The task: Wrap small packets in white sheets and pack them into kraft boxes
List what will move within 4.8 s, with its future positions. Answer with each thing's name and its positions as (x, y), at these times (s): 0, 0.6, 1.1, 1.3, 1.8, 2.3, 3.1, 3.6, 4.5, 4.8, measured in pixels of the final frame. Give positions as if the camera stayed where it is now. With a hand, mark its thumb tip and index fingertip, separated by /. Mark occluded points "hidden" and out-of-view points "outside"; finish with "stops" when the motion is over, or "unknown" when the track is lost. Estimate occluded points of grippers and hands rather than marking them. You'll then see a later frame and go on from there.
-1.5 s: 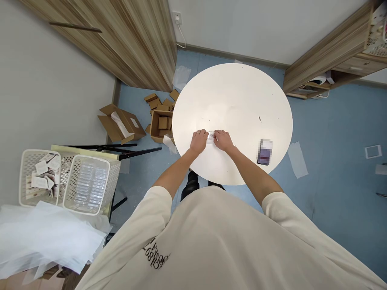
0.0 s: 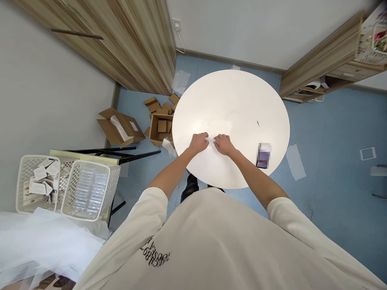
left hand: (205, 140)/(208, 138) (206, 148)/(212, 141) (208, 151)/(215, 143) (209, 151)/(216, 146) (210, 154)/(218, 146) (209, 152)/(216, 142) (204, 145)/(202, 145) (210, 148)/(213, 146) (204, 158)/(213, 150) (203, 153)/(211, 147)
right hand: (215, 142)/(213, 141) (216, 141)/(215, 138) (217, 147)/(217, 138) (223, 145)/(227, 137) (223, 146)/(226, 146) (218, 146)/(219, 142) (214, 150)/(211, 141) (215, 149)/(213, 138) (216, 154)/(212, 144) (214, 152)/(211, 143)

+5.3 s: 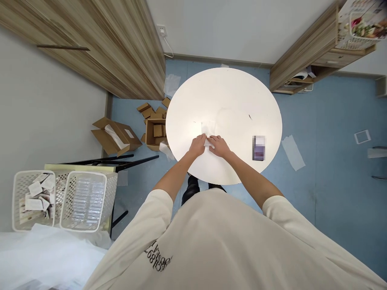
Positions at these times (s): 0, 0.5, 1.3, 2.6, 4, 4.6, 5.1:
packet wrapped in white sheet: (209, 133) (209, 134) (209, 129) (185, 120) stops
left hand: (202, 147)/(208, 139) (205, 146)/(209, 139) (204, 134)/(203, 129) (183, 138)/(185, 125) (175, 186)/(171, 173) (126, 217)/(117, 205) (96, 206)/(93, 192)
right hand: (210, 148)/(207, 139) (211, 147)/(207, 138) (211, 131)/(216, 126) (189, 120)/(192, 119) (188, 170)/(186, 170) (126, 200)/(127, 200) (97, 189)/(100, 187)

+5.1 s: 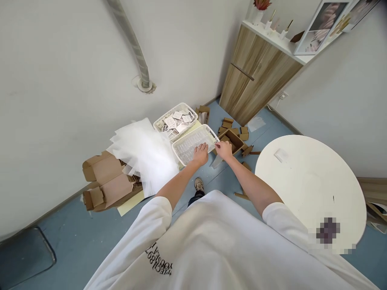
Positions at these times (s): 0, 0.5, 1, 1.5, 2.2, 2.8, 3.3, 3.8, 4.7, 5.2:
clear plastic case: hidden hidden hidden (250, 148) (297, 192) (296, 190) (297, 189) (296, 188) (296, 186) (299, 184)
left hand: (206, 154)/(209, 145) (204, 152)/(208, 144) (209, 146)/(209, 137) (246, 155)/(246, 146) (286, 193)/(289, 186) (283, 191)/(283, 185) (284, 190)/(288, 184) (284, 193)/(292, 183) (288, 189)/(295, 178) (284, 188)/(294, 176)
right hand: (216, 146)/(214, 146) (212, 145)/(211, 147) (216, 140)/(214, 139) (255, 150)/(251, 148) (300, 194)/(294, 189) (293, 196)/(293, 187) (296, 198)/(292, 188) (292, 195)/(290, 186) (291, 192)/(289, 188) (303, 183)/(301, 179)

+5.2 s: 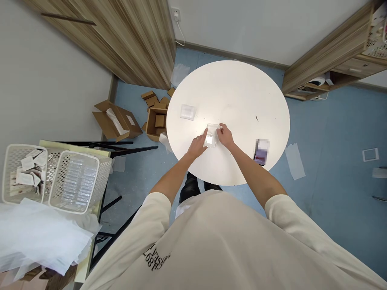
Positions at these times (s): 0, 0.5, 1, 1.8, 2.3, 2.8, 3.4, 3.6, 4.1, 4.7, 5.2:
small card of pink nails: hidden hidden hidden hidden hidden (33, 166) (28, 151) (54, 139) (161, 134) (212, 143) (210, 142)
left hand: (207, 147)/(207, 129) (204, 145)/(203, 132) (158, 150)/(159, 144) (42, 178)/(44, 170) (34, 175)/(28, 168) (32, 171)/(20, 163) (36, 162)/(23, 154) (59, 150)/(47, 142) (157, 144)/(156, 133) (205, 149)/(206, 140) (204, 145)/(204, 137)
right hand: (218, 129)/(219, 124) (218, 134)/(215, 130) (172, 138)/(169, 137) (47, 166)/(50, 165) (37, 165)/(44, 163) (32, 164)/(40, 162) (33, 151)/(34, 146) (59, 142)/(59, 136) (168, 136)/(167, 134) (219, 145)/(217, 145) (219, 142)/(216, 141)

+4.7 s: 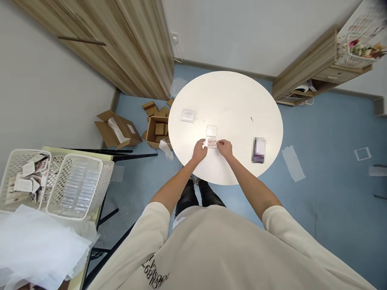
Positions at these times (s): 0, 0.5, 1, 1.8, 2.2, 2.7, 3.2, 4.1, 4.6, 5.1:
long white wrapping sheet: (166, 149) (166, 149) (166, 149) (166, 149) (166, 149) (166, 149) (166, 149) (164, 149) (163, 148) (152, 134)
left hand: (205, 149)/(206, 140) (204, 146)/(204, 138) (205, 135)/(205, 127) (205, 142)/(206, 138) (205, 144)/(208, 140) (204, 143)/(209, 140) (159, 147)/(161, 142) (153, 150)/(153, 146) (153, 152)/(155, 148) (142, 141)/(144, 136)
right hand: (218, 144)/(216, 145) (218, 142)/(216, 141) (218, 132)/(219, 127) (214, 141)/(212, 138) (212, 143)/(212, 136) (213, 142)/(213, 135) (172, 145)/(168, 139) (161, 148)/(161, 147) (159, 145)/(159, 145) (144, 130)/(144, 127)

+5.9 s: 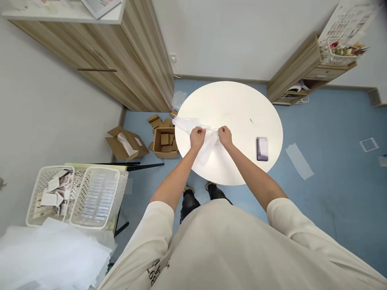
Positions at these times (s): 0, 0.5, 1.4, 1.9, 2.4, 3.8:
clear plastic case: hidden hidden (214, 139) (215, 138) (220, 148) (221, 147)
long white wrapping sheet: (200, 137) (212, 142) (192, 150) (193, 153) (196, 151) (209, 139)
left hand: (204, 130)/(203, 132) (204, 151)/(204, 153) (205, 155)/(205, 145) (204, 159)/(205, 147) (209, 155)/(209, 143) (214, 124)/(216, 121)
right hand: (220, 129)/(219, 132) (231, 137)/(229, 137) (220, 138)/(219, 135) (218, 144)/(218, 134) (223, 153)/(221, 142) (232, 144)/(232, 145)

